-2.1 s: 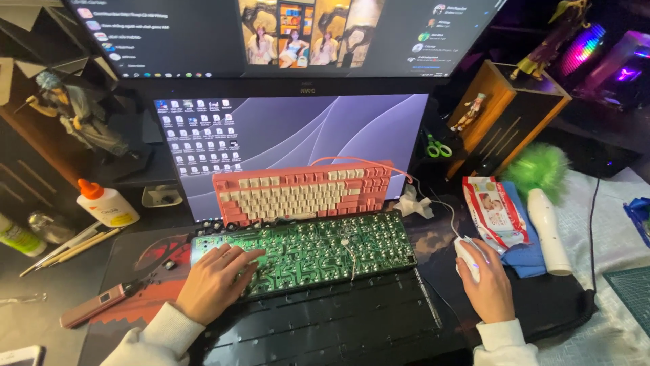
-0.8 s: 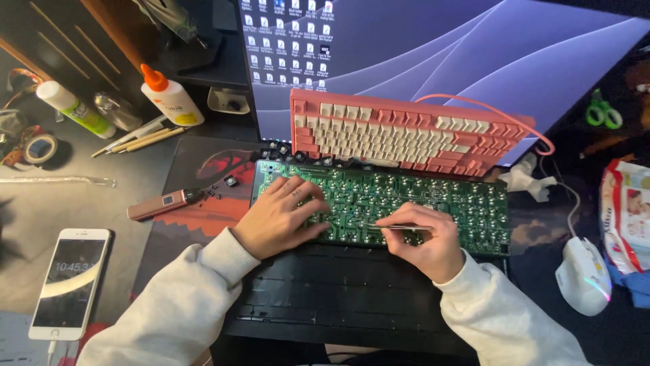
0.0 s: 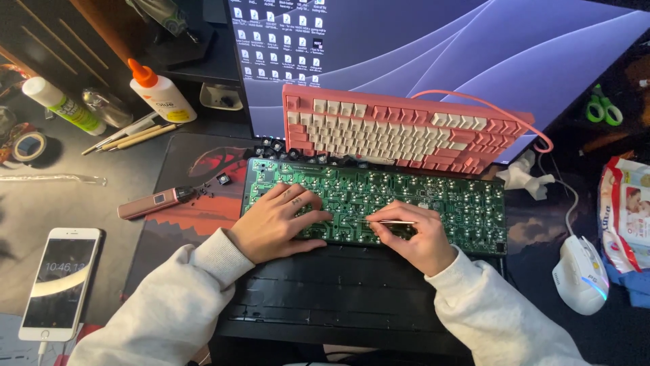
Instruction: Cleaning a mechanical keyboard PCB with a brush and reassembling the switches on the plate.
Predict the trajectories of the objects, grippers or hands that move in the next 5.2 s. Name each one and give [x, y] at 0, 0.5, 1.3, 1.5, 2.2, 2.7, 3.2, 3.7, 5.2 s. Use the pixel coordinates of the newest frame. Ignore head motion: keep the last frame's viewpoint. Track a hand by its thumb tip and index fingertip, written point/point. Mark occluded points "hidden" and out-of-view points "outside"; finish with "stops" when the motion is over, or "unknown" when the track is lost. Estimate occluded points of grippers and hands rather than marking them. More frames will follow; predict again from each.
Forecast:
metal tweezers: [390, 222] [389, 223] [379, 311] stops
white wired computer mouse: [582, 274] [582, 274] [582, 274] [582, 274] [582, 274] [583, 277] [586, 281] [587, 282] [606, 317]
left hand: [330, 241]/[323, 218] [328, 247]/[327, 211] [304, 256]/[320, 180] [305, 260]/[321, 184] [306, 285]/[313, 206] [310, 149]/[282, 114] [310, 152]/[281, 113] [314, 167]/[295, 96] [344, 191]/[342, 161]
right hand: [372, 219]/[367, 219] [371, 224]/[366, 223] [428, 286]/[437, 269] [497, 243]/[523, 223] [577, 274]/[610, 251] [564, 277]/[581, 256] [566, 280]/[580, 258] [566, 281]/[581, 256] [377, 186]/[374, 154]

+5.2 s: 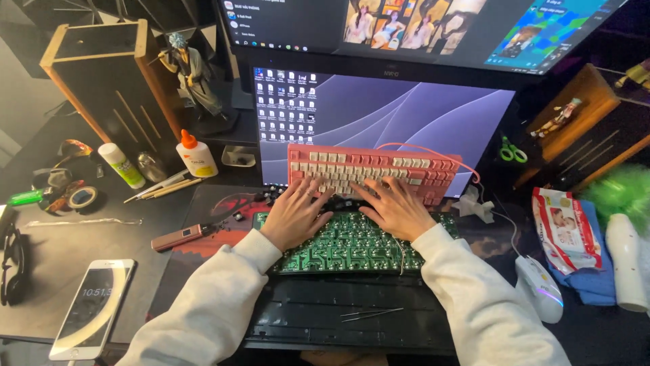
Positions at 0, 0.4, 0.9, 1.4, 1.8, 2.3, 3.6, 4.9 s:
left hand: [335, 212]/[333, 191] [325, 211]/[320, 191] [326, 216]/[321, 202] [331, 219]/[328, 196] [332, 218]/[329, 196] [333, 214]/[332, 186] [328, 214]/[326, 195] [328, 214]/[324, 197]
right hand: [360, 209]/[356, 187] [363, 211]/[358, 193] [354, 211]/[351, 194] [357, 213]/[359, 202] [362, 212]/[365, 203] [371, 212]/[372, 202] [359, 209]/[355, 183] [398, 205]/[404, 189]

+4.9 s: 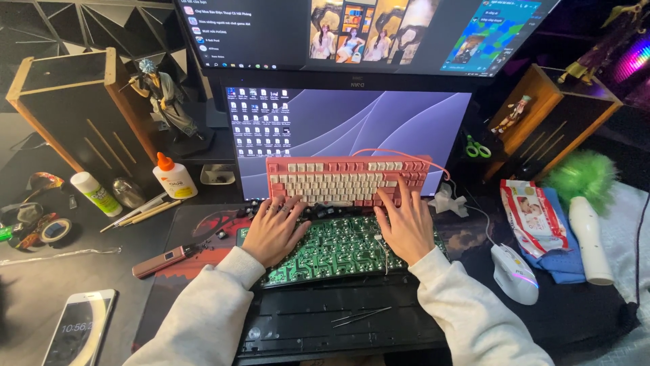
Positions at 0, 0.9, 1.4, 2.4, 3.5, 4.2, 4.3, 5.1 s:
left hand: [309, 223]/[304, 207] [310, 223]/[304, 208] [309, 224]/[305, 207] [311, 222]/[306, 206] [306, 214]/[304, 200] [297, 209]/[294, 207] stops
right hand: [375, 208]/[380, 193] [367, 206]/[367, 186] [357, 208]/[356, 186] [333, 218]/[337, 203] [333, 216]/[329, 189] [341, 223]/[344, 210] [347, 223]/[349, 210] [356, 230]/[359, 214]

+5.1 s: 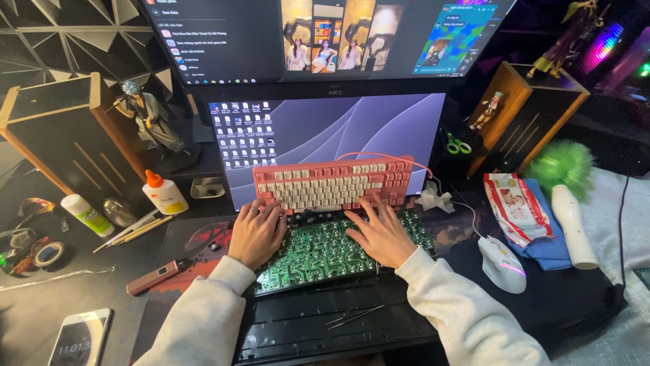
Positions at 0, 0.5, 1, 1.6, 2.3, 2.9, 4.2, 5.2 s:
left hand: [283, 215]/[281, 215] [282, 216]/[280, 216] [282, 216]/[281, 216] [282, 217]/[281, 215] [283, 218]/[283, 217] [295, 225]/[292, 217] [301, 229]/[297, 213] [303, 231]/[298, 214]
right hand: [345, 231]/[348, 216] [337, 229]/[339, 216] [315, 220]/[312, 201] [312, 218]/[307, 192] [328, 220]/[332, 211] [339, 214]/[347, 200] [332, 221]/[330, 205] [333, 220]/[331, 208]

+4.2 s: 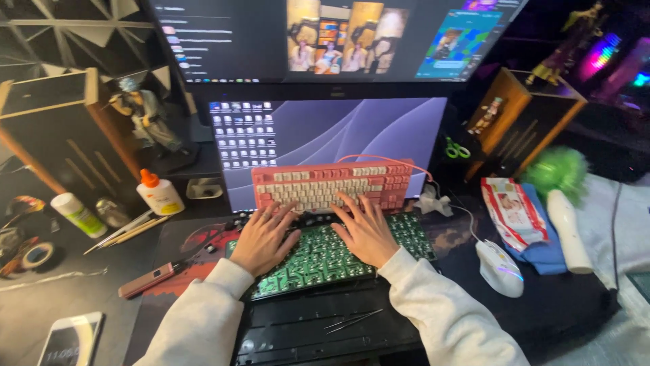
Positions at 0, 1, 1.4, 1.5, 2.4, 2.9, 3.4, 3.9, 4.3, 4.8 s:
right hand: [333, 225]/[331, 208] [334, 224]/[331, 211] [328, 221]/[327, 207] [327, 219]/[325, 204] [327, 224]/[332, 206] [325, 221]/[326, 198] [318, 224]/[322, 213] [332, 217]/[343, 208] [338, 215]/[347, 207] [341, 212]/[350, 208]

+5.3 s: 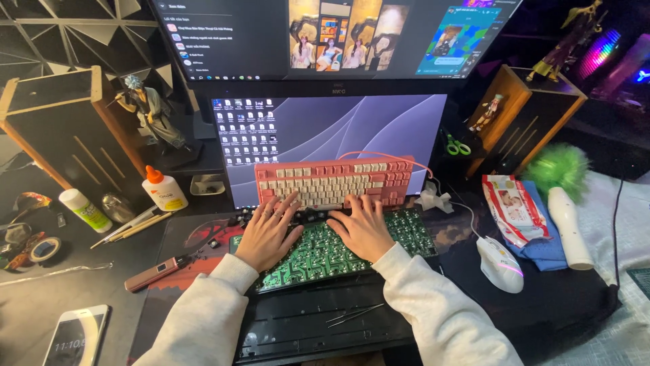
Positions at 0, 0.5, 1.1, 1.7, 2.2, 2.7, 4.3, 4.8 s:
left hand: [304, 228]/[300, 205] [303, 225]/[299, 203] [301, 222]/[299, 202] [291, 218]/[291, 204] stops
right hand: [329, 220]/[335, 215] [315, 214]/[310, 191] [323, 224]/[329, 214] [323, 221]/[326, 205] [329, 215]/[334, 190] [328, 220]/[333, 215] [448, 231]/[451, 214] [482, 255]/[499, 239]

